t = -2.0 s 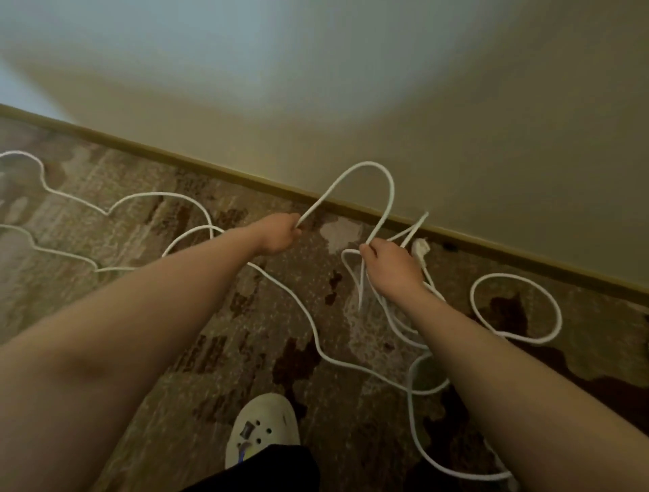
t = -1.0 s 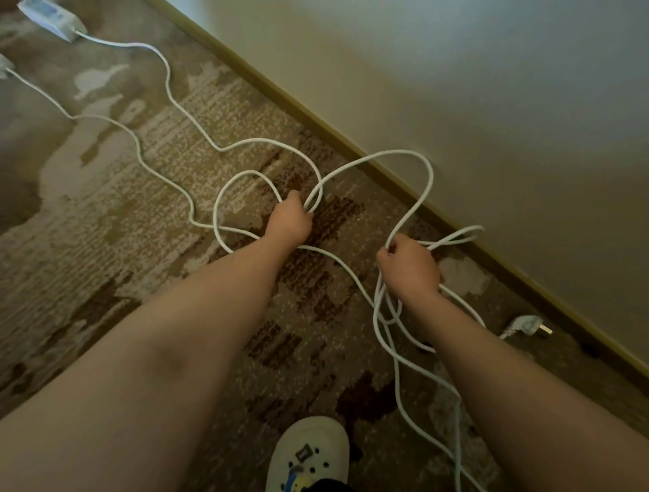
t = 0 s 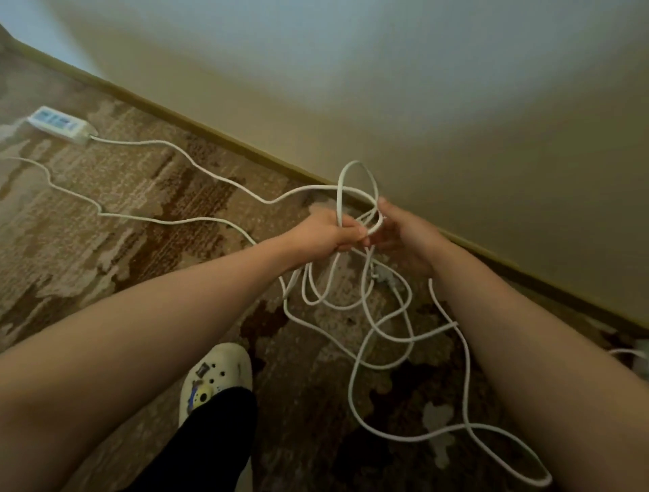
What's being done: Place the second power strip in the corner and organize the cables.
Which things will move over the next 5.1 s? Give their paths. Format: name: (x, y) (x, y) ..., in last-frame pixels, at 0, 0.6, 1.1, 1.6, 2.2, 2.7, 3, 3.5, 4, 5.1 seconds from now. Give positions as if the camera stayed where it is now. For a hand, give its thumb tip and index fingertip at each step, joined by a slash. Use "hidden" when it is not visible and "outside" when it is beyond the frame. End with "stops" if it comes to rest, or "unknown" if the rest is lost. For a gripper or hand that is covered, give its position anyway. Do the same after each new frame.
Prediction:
white power strip with blue sockets: (61, 124) (82, 135) (152, 156) (240, 182) (255, 193) (344, 219) (407, 229) (626, 264) (438, 272) outside
long white power cable: (360, 269) (380, 284) (402, 285) (428, 298) (437, 309) (453, 311) (445, 311) (474, 318) (437, 335) (482, 337)
left hand: (364, 232)/(365, 246) (394, 287)/(378, 279) (331, 230)/(320, 241) (448, 252)/(436, 255) (407, 229)/(391, 238) (415, 218)/(403, 228) (446, 218)/(434, 228) (564, 232)/(553, 241) (410, 255)/(394, 246) (581, 212)/(595, 190)
right hand: (373, 206)/(363, 240) (390, 207)/(378, 226) (490, 228)/(480, 242) (497, 221)/(473, 222) (508, 276)/(511, 302) (606, 253)/(597, 288) (524, 267)/(511, 282) (606, 272)/(583, 290) (455, 307)/(455, 328) outside

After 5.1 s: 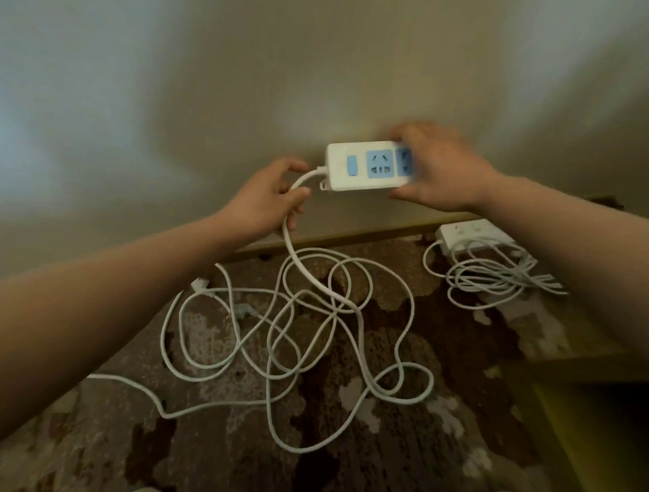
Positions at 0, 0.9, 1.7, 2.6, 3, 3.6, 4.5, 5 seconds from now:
white power strip with blue sockets: (377, 165) (590, 82) (516, 212) (510, 216) (543, 220) stops
long white power cable: (314, 320) (314, 298) (331, 292) (337, 300) (335, 302) (314, 301) (319, 297) (314, 291)
left hand: (308, 189)/(309, 168) (396, 142)/(407, 145) (363, 225)/(370, 226) (364, 240)/(366, 240) (377, 235)/(363, 244) (315, 215)/(321, 226) (325, 186)/(332, 198) (332, 160)/(335, 175)
right hand: (389, 194)/(393, 142) (558, 124)/(580, 61) (510, 233)/(499, 204) (468, 228)/(489, 217) (417, 222)/(407, 212) (414, 226)/(415, 235) (401, 183)/(403, 200) (388, 164)/(398, 193)

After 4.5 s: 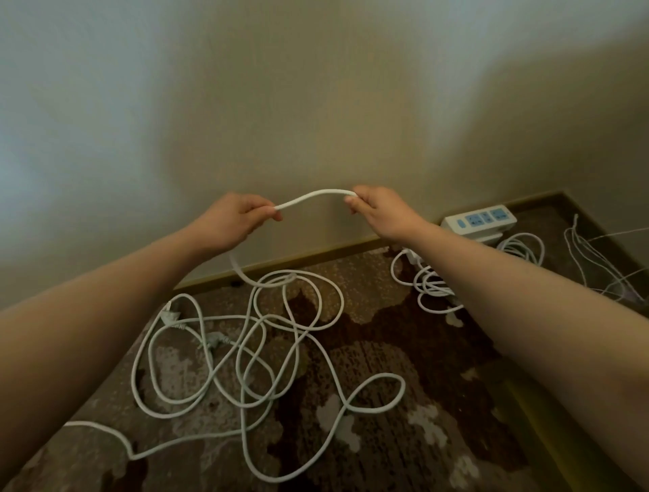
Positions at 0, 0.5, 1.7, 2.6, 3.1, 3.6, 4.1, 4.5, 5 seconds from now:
long white power cable: (279, 314) (270, 308) (288, 284) (316, 289) (320, 302) (329, 300) (326, 296) (337, 309) (339, 308)
left hand: (273, 206)/(282, 218) (275, 182)/(281, 195) (312, 190)/(325, 197) (353, 234)/(358, 257) (323, 268)/(328, 283) (349, 274)/(354, 284) (309, 280)/(312, 292) (326, 305)/(332, 308) (300, 296)/(306, 296)
right hand: (347, 197)/(353, 213) (327, 180)/(338, 206) (388, 157)/(381, 174) (365, 193)/(356, 210) (379, 189)/(372, 206) (385, 192)/(378, 208) (399, 200)/(394, 204) (422, 194)/(414, 204) (444, 180)/(439, 197)

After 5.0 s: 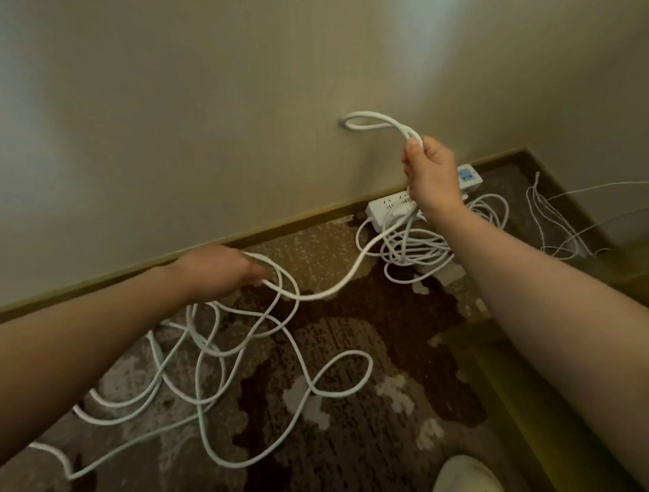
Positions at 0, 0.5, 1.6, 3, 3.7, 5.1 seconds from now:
long white power cable: (299, 289) (326, 277) (316, 254) (328, 250) (307, 254) (327, 257)
left hand: (255, 278)/(262, 277) (353, 244)/(332, 243) (300, 180)/(292, 168) (310, 164)/(305, 187) (276, 170)/(284, 191) (309, 230)/(316, 243)
right hand: (411, 139)/(404, 159) (356, 171)/(354, 188) (354, 177)/(358, 202) (370, 203)/(378, 214) (342, 198)/(356, 212) (378, 188)/(377, 209)

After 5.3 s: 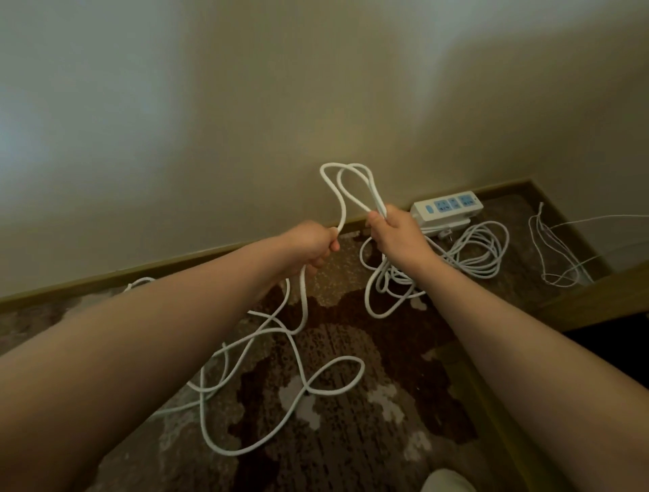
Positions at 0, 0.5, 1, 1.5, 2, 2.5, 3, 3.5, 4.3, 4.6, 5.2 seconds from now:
long white power cable: (335, 264) (353, 261) (358, 258) (366, 269) (357, 263) (341, 262) (361, 292) (337, 270) (370, 265) (369, 258) (361, 254)
left hand: (334, 229)/(337, 247) (364, 229)/(371, 253) (350, 261)/(358, 278) (371, 285)/(378, 285) (293, 267)/(302, 264) (235, 263)/(245, 259) (347, 302)/(341, 303) (213, 271)/(224, 271) (375, 231)/(359, 237) (342, 215)/(332, 222) (314, 206)/(302, 214)
right hand: (369, 212)/(369, 226) (360, 214)/(364, 226) (377, 195)/(374, 207) (394, 187)/(390, 201) (441, 171)/(435, 183) (434, 177)/(432, 192) (388, 195)/(399, 210) (412, 186)/(415, 195) (371, 220)/(367, 237) (363, 221)/(368, 234) (341, 239)/(359, 245)

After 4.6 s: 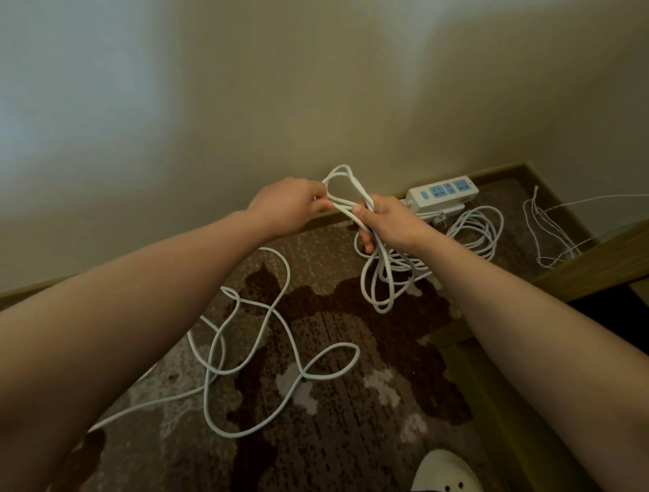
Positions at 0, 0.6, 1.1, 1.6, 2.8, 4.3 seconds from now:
long white power cable: (360, 243) (352, 240) (350, 229) (352, 225) (374, 235) (381, 230)
left hand: (332, 200)/(322, 208) (304, 193)/(293, 202) (237, 195)/(242, 206) (236, 191)/(237, 201) (358, 226)/(361, 246) (276, 236)/(279, 255)
right hand: (354, 207)/(359, 220) (332, 226)/(350, 231) (378, 205)/(387, 215) (380, 207)/(388, 220) (390, 191)/(385, 210) (418, 172)/(413, 181)

